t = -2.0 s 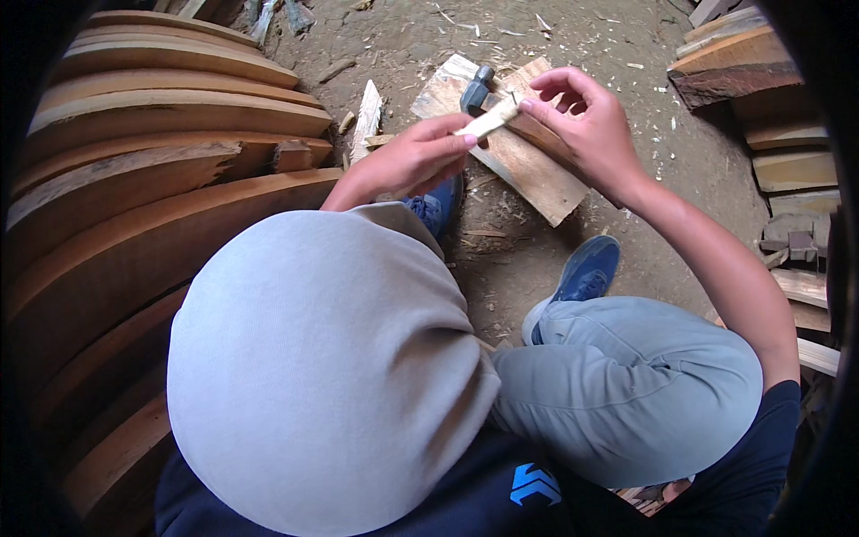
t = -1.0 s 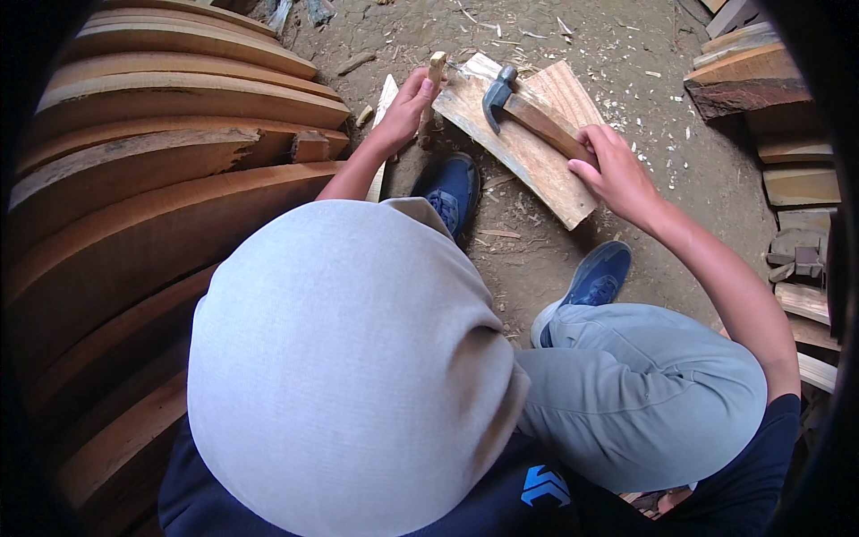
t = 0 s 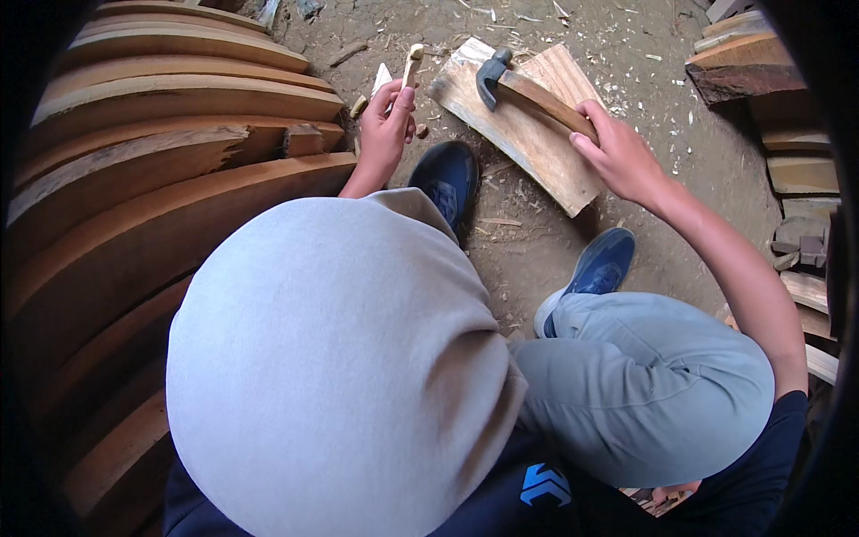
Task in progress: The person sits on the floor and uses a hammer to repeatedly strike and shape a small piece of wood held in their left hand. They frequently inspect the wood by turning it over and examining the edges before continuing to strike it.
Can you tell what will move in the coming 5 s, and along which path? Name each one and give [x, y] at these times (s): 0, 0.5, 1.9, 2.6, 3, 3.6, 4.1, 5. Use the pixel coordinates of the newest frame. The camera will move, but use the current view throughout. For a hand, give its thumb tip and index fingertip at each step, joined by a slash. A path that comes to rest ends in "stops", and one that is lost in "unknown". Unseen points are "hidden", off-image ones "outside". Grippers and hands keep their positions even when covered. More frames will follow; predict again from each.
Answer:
claw hammer with wooden handle: [537, 97] [536, 94] [557, 84] [548, 83] [548, 82] [581, 69] [543, 74] [512, 61]
small pale carved wooden stick: [407, 83] [417, 90] [417, 21] [428, 27] [434, 26] [428, 17] [432, 11] [443, 3]
left hand: [407, 90]/[414, 86] [418, 102]/[424, 84] outside outside outside [432, 19]/outside [436, 13]/outside [446, 14]/[457, 0]
right hand: [576, 134]/[583, 118] [576, 128]/[586, 117] [575, 116]/[578, 114] [571, 118]/[576, 115] [570, 116]/[573, 112] [596, 101]/[604, 119] [545, 105]/[553, 122] [516, 109]/[526, 110]

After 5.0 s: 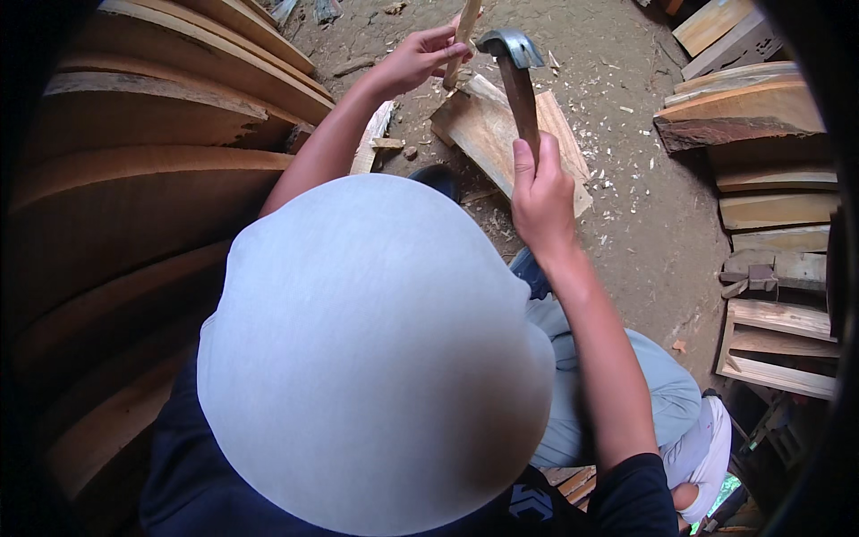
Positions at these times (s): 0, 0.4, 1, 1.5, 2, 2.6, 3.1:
claw hammer with wooden handle: [521, 102] [508, 126] [510, 128] [503, 120] [511, 115] [514, 107] [496, 126]
left hand: [464, 48]/[473, 38] [460, 46]/[467, 19] [461, 48]/[465, 21] [459, 48]/[464, 22] [462, 47]/[468, 39] [464, 50]/[470, 32] [468, 48]/[475, 23]
right hand: [518, 143]/[523, 146] [508, 163]/[512, 171] [510, 163]/[514, 169] [509, 158]/[515, 162] [509, 153]/[520, 159] [504, 151]/[515, 160] [497, 158]/[514, 165]

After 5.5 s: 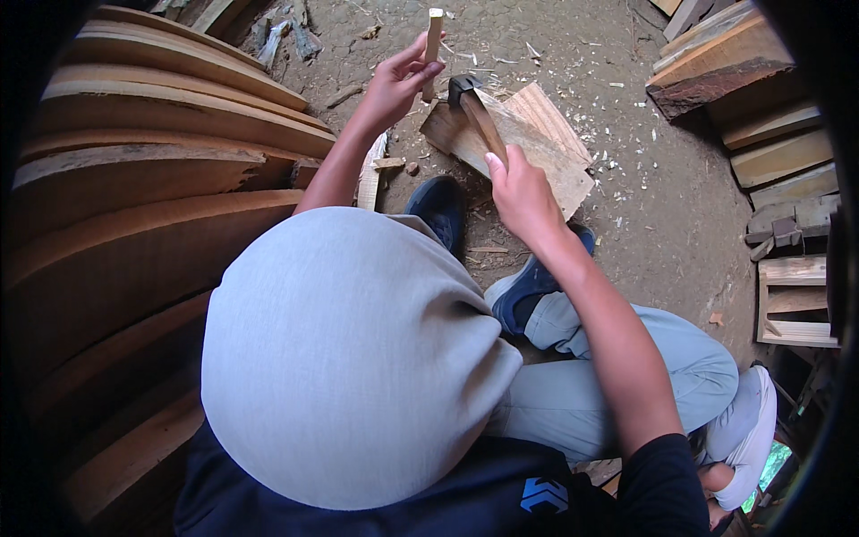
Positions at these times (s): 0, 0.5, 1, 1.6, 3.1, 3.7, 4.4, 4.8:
claw hammer with wooden handle: [483, 126] [487, 119] [492, 108] [486, 125] [526, 156] stops
small pale carved wooden stick: [432, 54] [433, 53] [433, 53] [435, 51] [461, 73] [468, 97] stops
left hand: [444, 66]/[441, 35] [445, 65]/[440, 35] [444, 65]/[442, 35] [442, 62]/[442, 33] [451, 60]/[464, 50] [452, 69]/[470, 74] [460, 67]/[475, 85] [456, 69]/[464, 80]
right hand: [493, 155]/[507, 161] [492, 156]/[508, 160] [490, 154]/[505, 159] [488, 158]/[506, 162] [502, 151]/[503, 130] [534, 128]/[525, 117] [544, 121]/[530, 111] [546, 132]/[544, 119]

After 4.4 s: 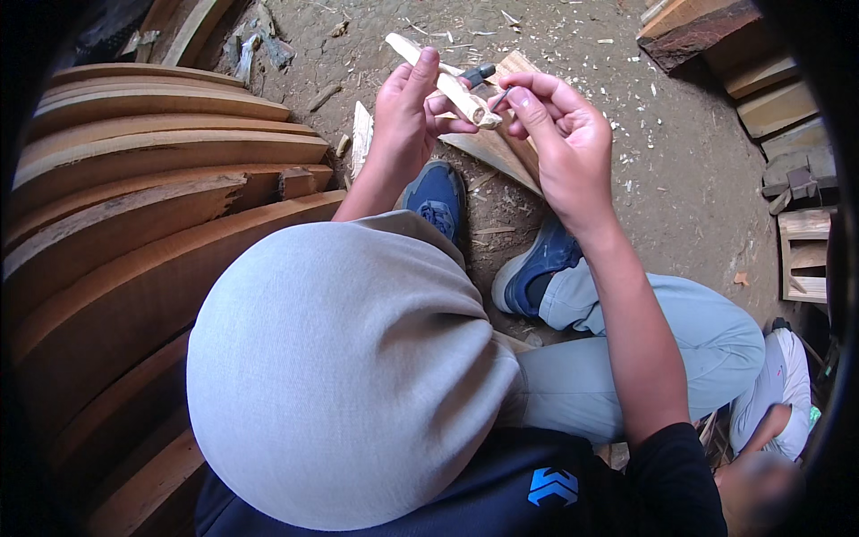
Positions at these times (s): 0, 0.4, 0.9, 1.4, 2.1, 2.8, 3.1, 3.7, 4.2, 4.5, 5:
claw hammer with wooden handle: [515, 140] [515, 140] [515, 140] [515, 140] [515, 140] [515, 140] [501, 124] [504, 116] [493, 118] [487, 123] [495, 116]
small pale carved wooden stick: [443, 82] [437, 83] [432, 82] [438, 83] [421, 82] [374, 95] [383, 94] [392, 93] stops
thin metal nail: [498, 102] [498, 107] [494, 105] [501, 114] hidden hidden [422, 76] stops
left hand: [422, 50]/[446, 64] [419, 52]/[433, 62] [415, 50]/[427, 63] [419, 52]/[432, 62] [338, 63]/[349, 56] [378, 101]/[380, 115] [382, 98]/[382, 92] [393, 106]/[385, 88] [395, 108]/[386, 88] [390, 104]/[382, 91] [387, 102]/[379, 101]
right hand: [517, 91]/[502, 82] [523, 102]/[518, 89] [519, 106]/[523, 93] [522, 113]/[527, 104] [506, 87]/[506, 80] [488, 91]/[497, 58] [506, 147]/[522, 121] [513, 137]/[527, 120] [497, 142]/[497, 130] [490, 147]/[490, 133] [500, 137]/[491, 125]

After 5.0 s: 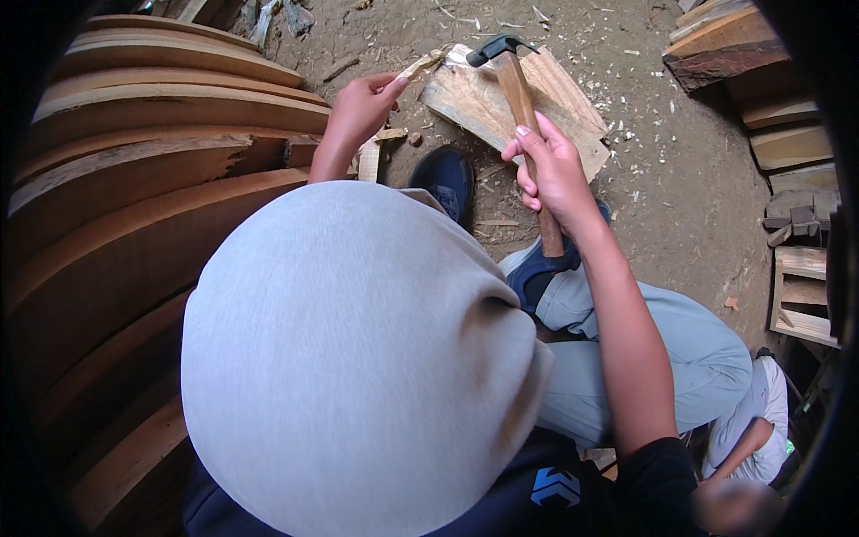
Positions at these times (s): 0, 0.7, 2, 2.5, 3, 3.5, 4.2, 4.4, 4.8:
claw hammer with wooden handle: [522, 107] [506, 104] [499, 67] [482, 100] [466, 98] [479, 86] [529, 49] [536, 75] [538, 80]
left hand: [405, 79]/[396, 78] [411, 85]/[403, 83] [409, 87]/[401, 87] [410, 86]/[400, 83] [409, 87]/[397, 84] [410, 87]/[400, 84] [404, 85]/[402, 96] [398, 84]/[401, 104] [405, 85]/[403, 106]
right hand: [520, 129]/[511, 116] [508, 129]/[511, 114] [497, 115]/[509, 109] [493, 124]/[511, 122] [478, 122]/[499, 123] [491, 114]/[510, 118] [532, 86]/[546, 95] [541, 107]/[550, 118] [543, 113]/[551, 125]

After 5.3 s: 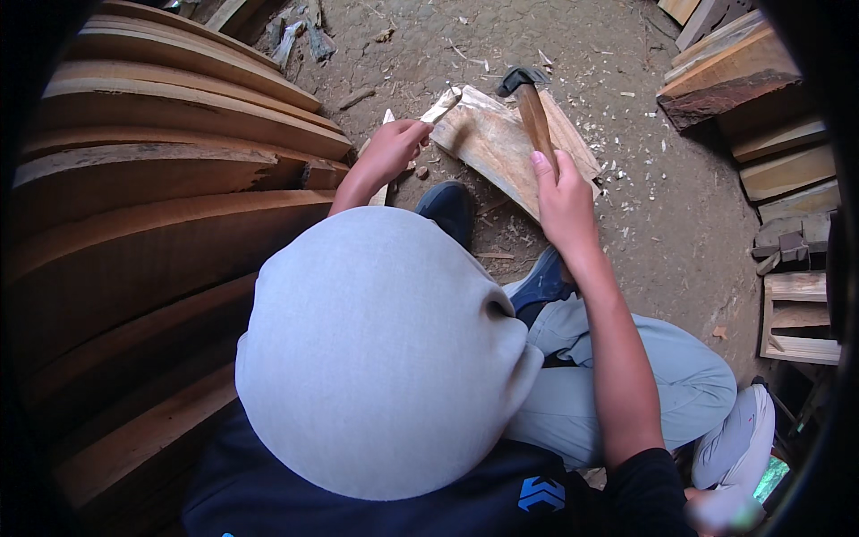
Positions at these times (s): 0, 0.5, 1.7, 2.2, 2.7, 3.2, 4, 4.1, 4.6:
claw hammer with wooden handle: [536, 125] [535, 128] [537, 132] [510, 128] [495, 121] [495, 102] [480, 110] [507, 100] [537, 128]
small pale carved wooden stick: [432, 115] [437, 120] [413, 114] [418, 115] [418, 117] [419, 115] [417, 118] [419, 117] [399, 133]
left hand: [428, 125]/[423, 148] [429, 125]/[422, 151] [409, 123]/[410, 120] [415, 129]/[410, 121] [414, 128]/[409, 124] [415, 127]/[411, 124] [413, 127]/[411, 125] [413, 128]/[410, 126] [394, 145]/[385, 137]
right hand: [539, 153]/[543, 164] [538, 156]/[542, 168] [538, 157]/[539, 173] [514, 154]/[521, 161] [504, 151]/[518, 155] [496, 145]/[515, 149] [489, 143]/[506, 150] [507, 137]/[520, 146] [538, 156]/[541, 169]

